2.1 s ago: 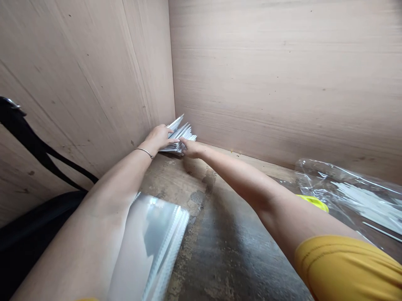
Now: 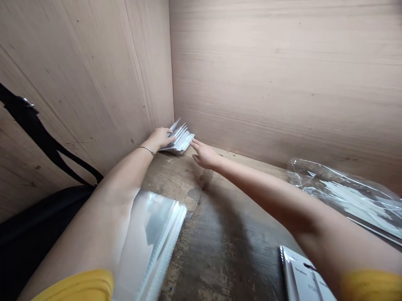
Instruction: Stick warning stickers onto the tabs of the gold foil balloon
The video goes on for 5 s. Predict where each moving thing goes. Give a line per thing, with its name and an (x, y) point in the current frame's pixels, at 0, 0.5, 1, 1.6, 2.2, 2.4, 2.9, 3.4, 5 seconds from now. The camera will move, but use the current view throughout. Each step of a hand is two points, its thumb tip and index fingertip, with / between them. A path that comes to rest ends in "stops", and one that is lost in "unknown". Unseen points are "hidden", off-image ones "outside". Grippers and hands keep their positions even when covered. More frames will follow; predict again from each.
stack of gold foil balloon packets: (178, 134) (177, 130) (179, 126) (179, 126) (173, 117) (168, 102) (233, 228) (254, 279) (285, 271)
single gold foil balloon packet: hidden hidden hidden hidden (185, 138) (188, 125) outside (309, 272) hidden
left hand: (175, 136)/(172, 133) (174, 138)/(175, 134) (178, 142)/(177, 135) (180, 147)/(176, 137) (172, 135)/(174, 127) (174, 122)/(171, 111) (240, 272)/(246, 248) (244, 289)/(242, 245) outside/(267, 250)
right hand: (195, 156)/(189, 143) (183, 155)/(176, 145) (185, 158)/(177, 148) (181, 156)/(180, 146) (181, 145)/(180, 145) (200, 119)/(197, 121) unknown

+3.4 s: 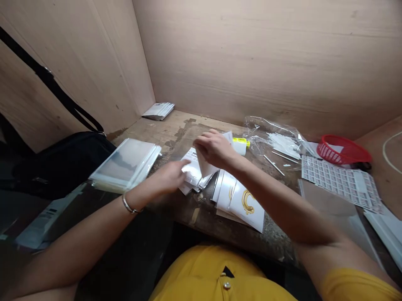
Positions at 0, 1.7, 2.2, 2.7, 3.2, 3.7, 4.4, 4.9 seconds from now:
stack of gold foil balloon packets: (241, 201) (241, 201) (241, 201) (243, 201) (243, 185) (239, 194) (240, 190) (249, 196)
stack of gold foil balloon packets: (195, 171) (199, 155) (260, 172) hidden hidden hidden hidden hidden
left hand: (187, 173)/(192, 160) (195, 160)/(194, 150) (213, 174)/(206, 165) (255, 189)/(244, 184) (250, 190)/(244, 175) (256, 206)/(256, 190) (250, 203)/(243, 181) (252, 204)/(246, 190)
right hand: (196, 145)/(196, 150) (212, 161)/(212, 146) (265, 176)/(265, 166) (260, 198)/(258, 190) (272, 197)/(306, 172) (257, 208)/(260, 186) (253, 203)/(253, 191) (254, 210)/(250, 194)

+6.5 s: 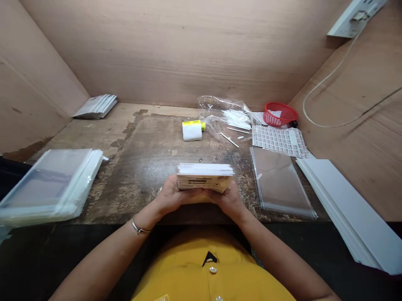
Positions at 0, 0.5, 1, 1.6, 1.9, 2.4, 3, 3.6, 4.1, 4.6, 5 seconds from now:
stack of gold foil balloon packets: (204, 178) (242, 201) outside (330, 235) (242, 202) (210, 213) (207, 217) (199, 207) (193, 205) (193, 199) (196, 206)
clear self-seal plastic bag: hidden (295, 182) (287, 183) (216, 167) (183, 170) (177, 165) (177, 167) (172, 162) (170, 165) (164, 136) (183, 129)
left hand: (203, 191)/(203, 180) (247, 196)/(243, 189) (279, 191)/(276, 191) (209, 182)/(208, 182) (181, 187)/(183, 178) (182, 185)/(184, 187) (181, 186)/(188, 186) (174, 180)/(189, 169) (171, 179)/(186, 169) (162, 165)/(161, 147) (164, 174)/(162, 171)
right hand: (205, 191)/(205, 179) (259, 196)/(256, 187) outside (351, 228)/(341, 212) (251, 194)/(246, 185) (214, 199)/(211, 191) (211, 202)/(206, 193) (200, 194)/(202, 167) (192, 196)/(187, 173) (198, 187)/(197, 157) (203, 191)/(204, 162)

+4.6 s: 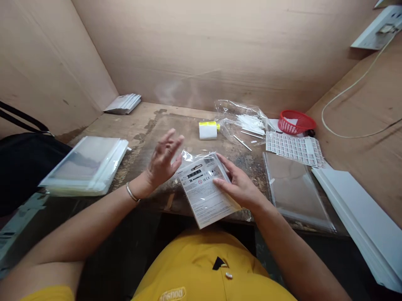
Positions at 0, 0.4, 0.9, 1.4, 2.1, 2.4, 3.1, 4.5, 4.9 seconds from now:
stack of gold foil balloon packets: (209, 190) (212, 196) (216, 200) (218, 204) (213, 204) (212, 204) (209, 201) (207, 176) (197, 164)
clear self-seal plastic bag: (190, 130) (209, 124) (208, 131) (201, 142) (195, 149) (195, 153) (189, 152) (208, 174) (196, 165)
left hand: (182, 157)/(185, 139) (185, 164)/(182, 162) (182, 178)/(187, 169) (186, 174)/(181, 171) (179, 182)/(181, 178) (178, 178)/(178, 175) (180, 195)/(173, 181) (197, 188)/(199, 177) (192, 172)/(194, 175)
right hand: (214, 180)/(215, 153) (220, 182)/(221, 157) (224, 183)/(226, 160) (225, 188)/(220, 174) (217, 185)/(213, 176) (217, 186)/(212, 178) (217, 188)/(215, 179) (212, 188)/(209, 180) (211, 171)/(211, 176)

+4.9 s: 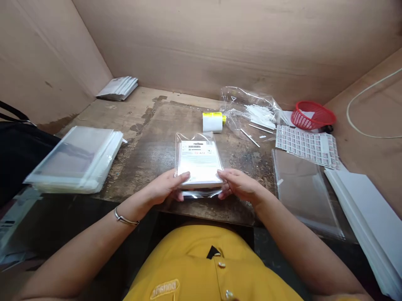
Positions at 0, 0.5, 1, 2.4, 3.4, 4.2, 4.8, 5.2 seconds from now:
stack of gold foil balloon packets: (199, 163) (194, 163) (189, 158) (184, 150) (187, 152) stops
clear self-seal plastic bag: (199, 165) (192, 161) (187, 160) (183, 158) (186, 164) stops
left hand: (194, 173)/(195, 174) (199, 215)/(205, 200) (209, 221)/(204, 193) (212, 212)/(202, 181) (181, 140)/(174, 132) (204, 209)/(201, 187) (186, 214)/(192, 208) (179, 192)/(175, 184)
right hand: (215, 174)/(214, 177) (214, 185)/(218, 177) (195, 175)/(194, 173) (187, 169)/(188, 170) (192, 150)/(196, 137) (194, 166)/(192, 161) (195, 168)/(191, 163) (202, 174)/(194, 165)

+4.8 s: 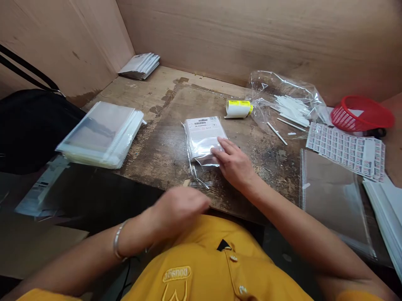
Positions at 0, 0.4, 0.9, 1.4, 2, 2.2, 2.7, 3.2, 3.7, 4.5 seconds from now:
left hand: (203, 203)/(208, 198) (195, 180)/(192, 172) (199, 190)/(207, 189) (194, 171)/(201, 165) (197, 180)/(205, 177) (195, 184)/(205, 178) stops
right hand: (215, 158)/(210, 152) (220, 165)/(213, 155) (216, 170)/(210, 157) (217, 180)/(209, 168) (215, 182)/(211, 181) (208, 189)/(207, 188) (208, 194)/(203, 189) (204, 187)/(204, 190) (243, 194)/(240, 193) (201, 188)/(200, 189)

